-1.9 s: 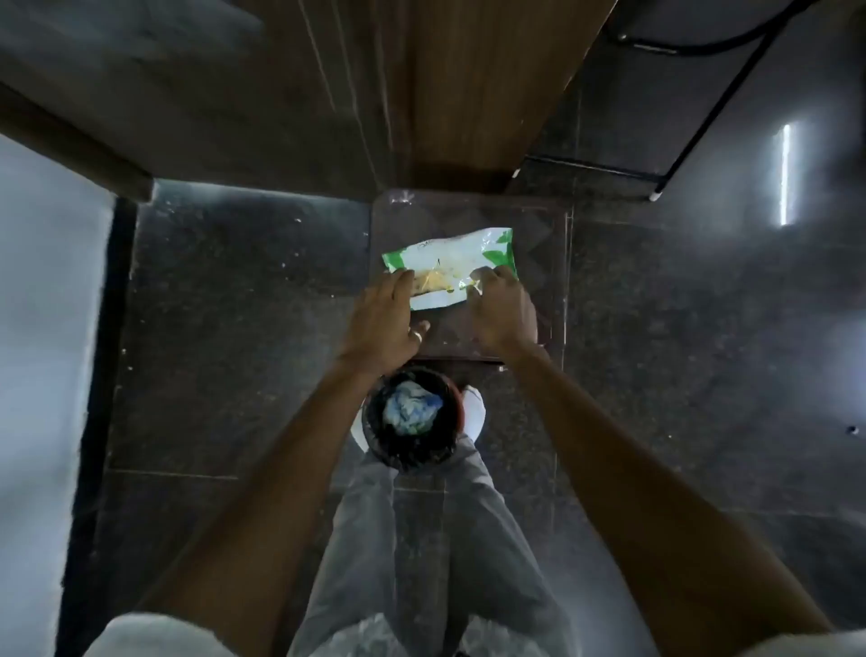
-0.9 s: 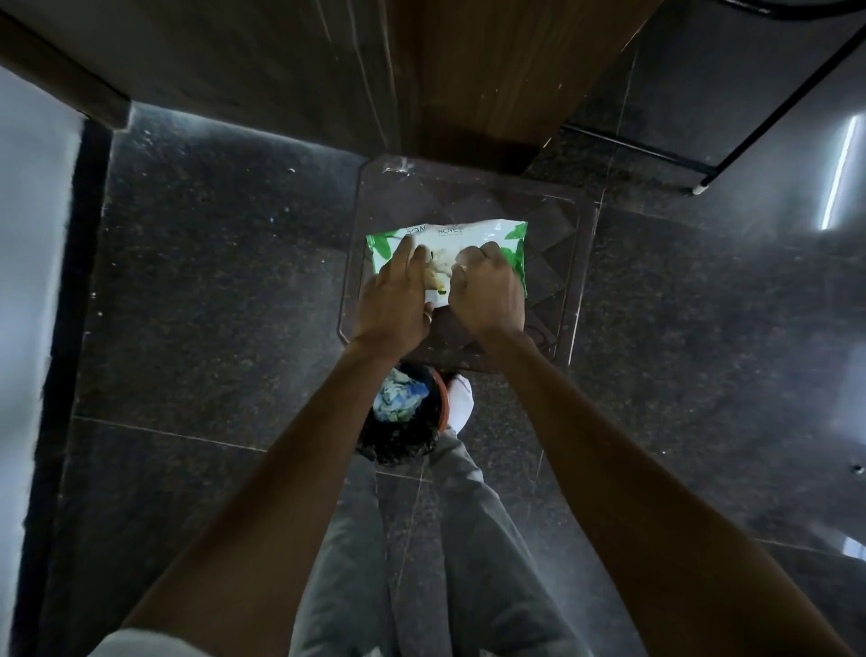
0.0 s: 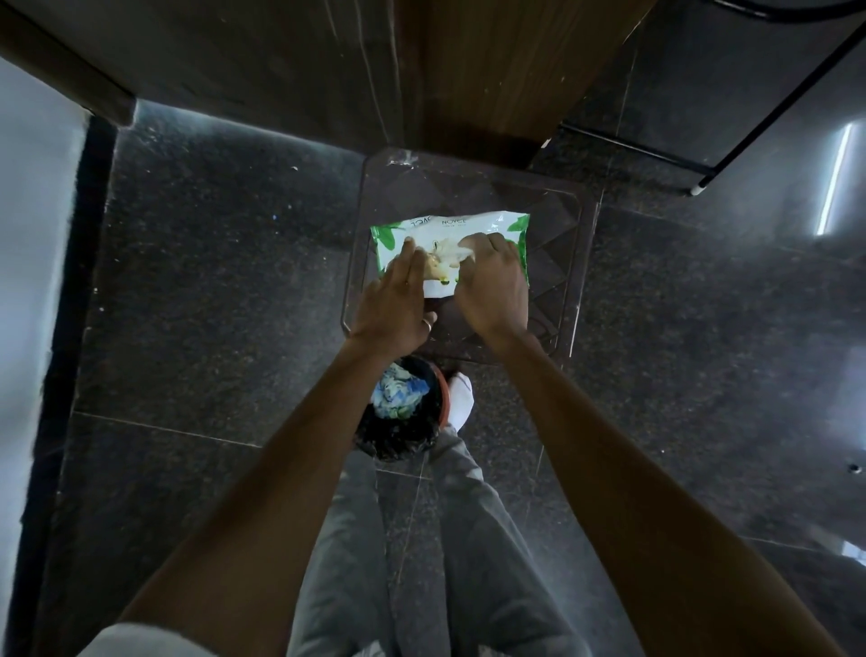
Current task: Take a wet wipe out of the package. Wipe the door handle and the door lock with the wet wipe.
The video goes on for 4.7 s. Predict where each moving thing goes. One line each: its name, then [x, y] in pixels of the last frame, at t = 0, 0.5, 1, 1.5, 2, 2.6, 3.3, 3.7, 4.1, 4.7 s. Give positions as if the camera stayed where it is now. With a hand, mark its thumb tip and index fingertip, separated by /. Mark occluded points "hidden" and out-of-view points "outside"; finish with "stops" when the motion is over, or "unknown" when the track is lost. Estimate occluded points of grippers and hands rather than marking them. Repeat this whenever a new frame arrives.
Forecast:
white wet wipe: [456, 252] [459, 256] [467, 224] [448, 248] [371, 309] outside outside outside outside outside
left hand: [432, 314]/[415, 246] [432, 319]/[414, 250] [431, 318]/[413, 250] [444, 300]/[418, 248] [341, 338]/[356, 279] outside outside outside outside outside
right hand: [475, 266]/[466, 243] [464, 271]/[468, 242] [466, 233]/[468, 228] [460, 248]/[452, 236] [374, 287]/[371, 279] outside outside outside outside outside

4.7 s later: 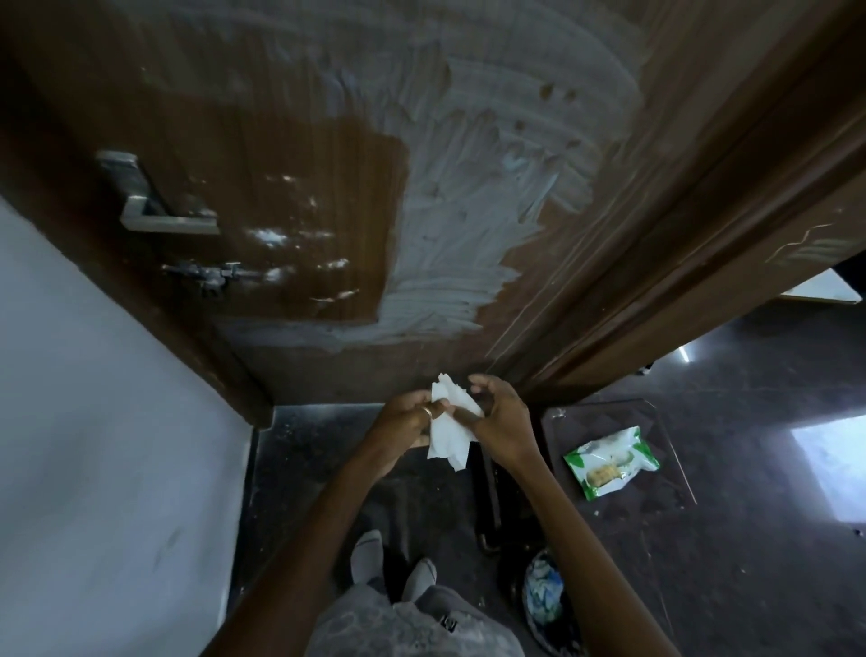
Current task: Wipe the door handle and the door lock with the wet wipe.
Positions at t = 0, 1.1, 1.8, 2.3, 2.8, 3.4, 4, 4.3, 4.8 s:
white wet wipe: [452, 421] [414, 396] [307, 336] [279, 330] [266, 332] [257, 335] [224, 316] [196, 304] [92, 155]
left hand: [445, 401]/[452, 401] [411, 409]/[379, 353] [289, 344]/[291, 289] [263, 324]/[261, 284] [251, 323]/[274, 298] [242, 320]/[246, 284] [205, 304]/[195, 274] [174, 300]/[174, 281] [124, 241]/[121, 226]
right hand: [450, 405]/[469, 381] [428, 382]/[440, 361] [323, 332]/[316, 296] [293, 329]/[295, 285] [264, 328]/[280, 306] [263, 328]/[250, 317] [205, 302]/[210, 272] [180, 290]/[180, 277] [139, 192]/[111, 162]

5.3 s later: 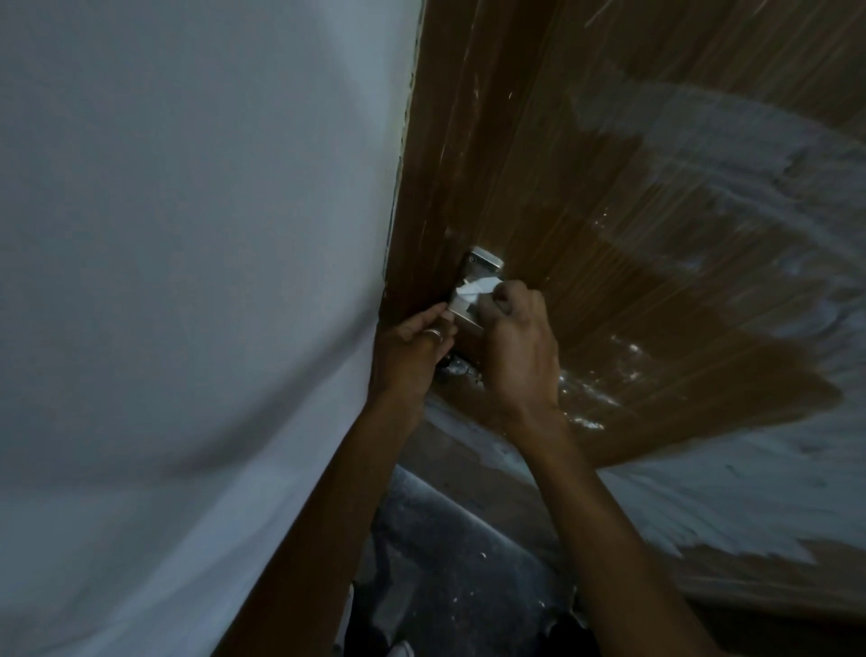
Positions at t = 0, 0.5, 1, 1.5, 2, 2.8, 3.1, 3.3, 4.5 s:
white wet wipe: [478, 289] [493, 254] [518, 270] [444, 312] [455, 317] [453, 298] [509, 327] [448, 295] [445, 297]
left hand: [449, 318]/[451, 303] [449, 320]/[451, 304] [448, 319]/[448, 305] [443, 325]/[447, 313] [431, 340]/[435, 322] [440, 324]/[452, 315] [447, 317]/[448, 301] [437, 324]/[451, 325] [429, 327]/[451, 314]
right hand: [486, 337]/[484, 307] [504, 322]/[505, 273] [526, 320]/[522, 292] [453, 342]/[445, 328] [466, 338]/[454, 325] [448, 320]/[440, 316] [510, 353]/[498, 346] [449, 317]/[438, 313] [443, 343]/[442, 315]

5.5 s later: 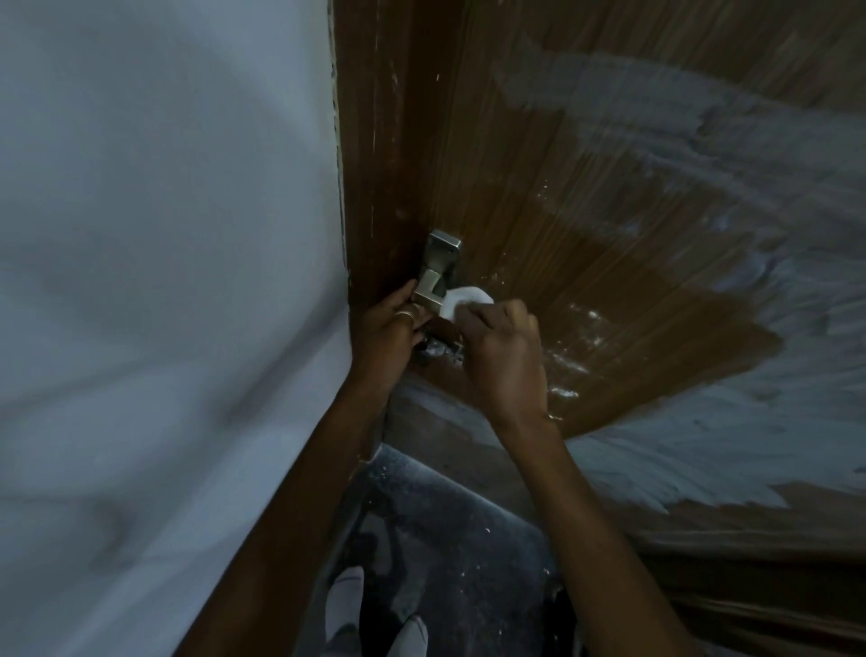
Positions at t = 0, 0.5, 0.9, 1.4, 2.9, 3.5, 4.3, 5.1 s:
white wet wipe: [464, 301] [444, 294] [467, 309] [454, 313] [470, 313] [472, 319] [433, 250] [411, 284]
left hand: [425, 309]/[419, 282] [424, 304]/[414, 280] [421, 291]/[418, 276] [415, 297]/[428, 314] [415, 310]/[412, 284] [409, 307]/[408, 283] [409, 305]/[409, 282] [408, 304]/[404, 276]
right hand: [473, 340]/[465, 312] [453, 329]/[449, 312] [480, 327]/[476, 326] [464, 325]/[459, 319] [475, 346]/[472, 317] [476, 352]/[475, 328] [460, 277]/[439, 256] [415, 301]/[411, 300]

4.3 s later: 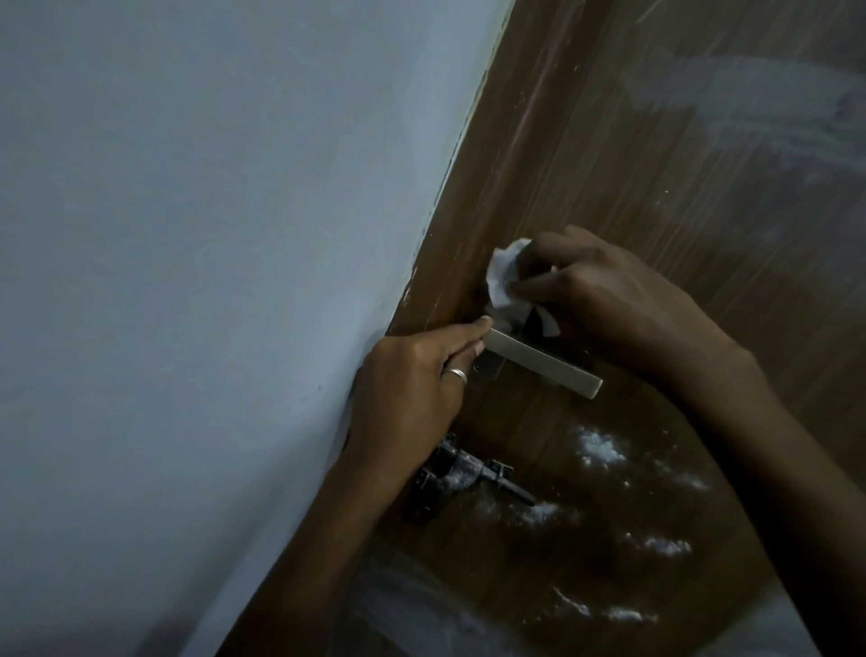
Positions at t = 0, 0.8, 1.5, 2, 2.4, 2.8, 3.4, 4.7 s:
white wet wipe: [510, 280] [489, 307] [517, 313] [553, 337] [495, 377] [479, 379] [532, 329] [474, 436]
left hand: [477, 342]/[483, 308] [476, 341]/[473, 304] [479, 341]/[473, 305] [481, 342]/[474, 308] [469, 354]/[467, 320] [440, 405]/[437, 371] [442, 398]/[443, 368] [409, 519]/[405, 486]
right hand: [543, 316]/[515, 292] [490, 331]/[479, 338] [520, 363]/[512, 341] [575, 356]/[556, 346] [498, 421]/[502, 391] [472, 414]/[489, 382] [500, 388]/[507, 350] [472, 489]/[471, 444]

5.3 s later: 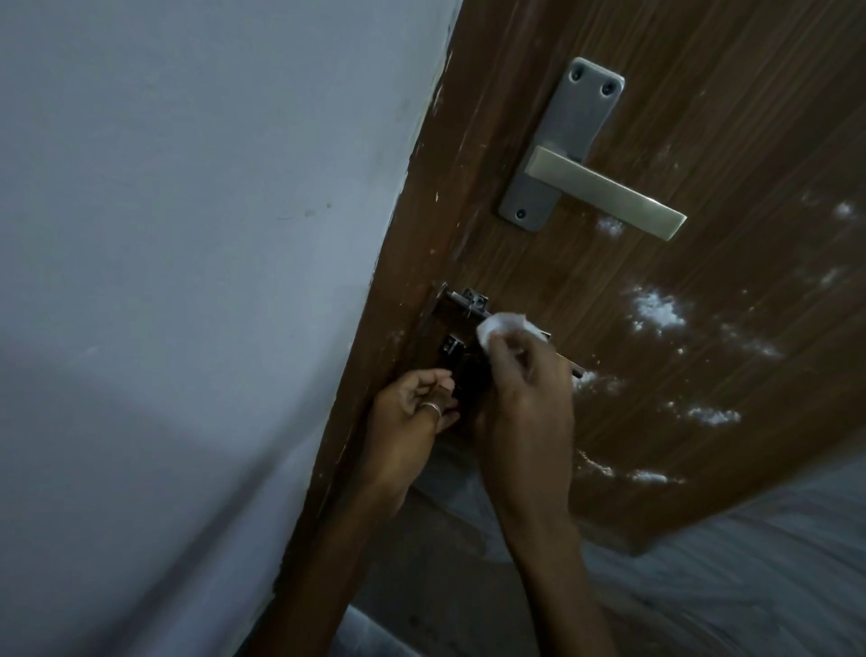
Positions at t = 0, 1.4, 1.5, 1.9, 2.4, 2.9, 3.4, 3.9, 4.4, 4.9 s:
white wet wipe: [503, 328] [521, 356] [510, 340] [491, 340] [460, 372] [466, 376] [483, 296] [486, 301] [498, 315] [495, 311]
right hand: [491, 394]/[495, 342] [523, 412]/[531, 357] [511, 391]/[518, 341] [482, 385]/[490, 344] [457, 415]/[460, 377] [458, 426]/[457, 378] [489, 340]/[483, 295] [496, 346]/[487, 317] [514, 350]/[502, 325] [507, 344]/[498, 324]

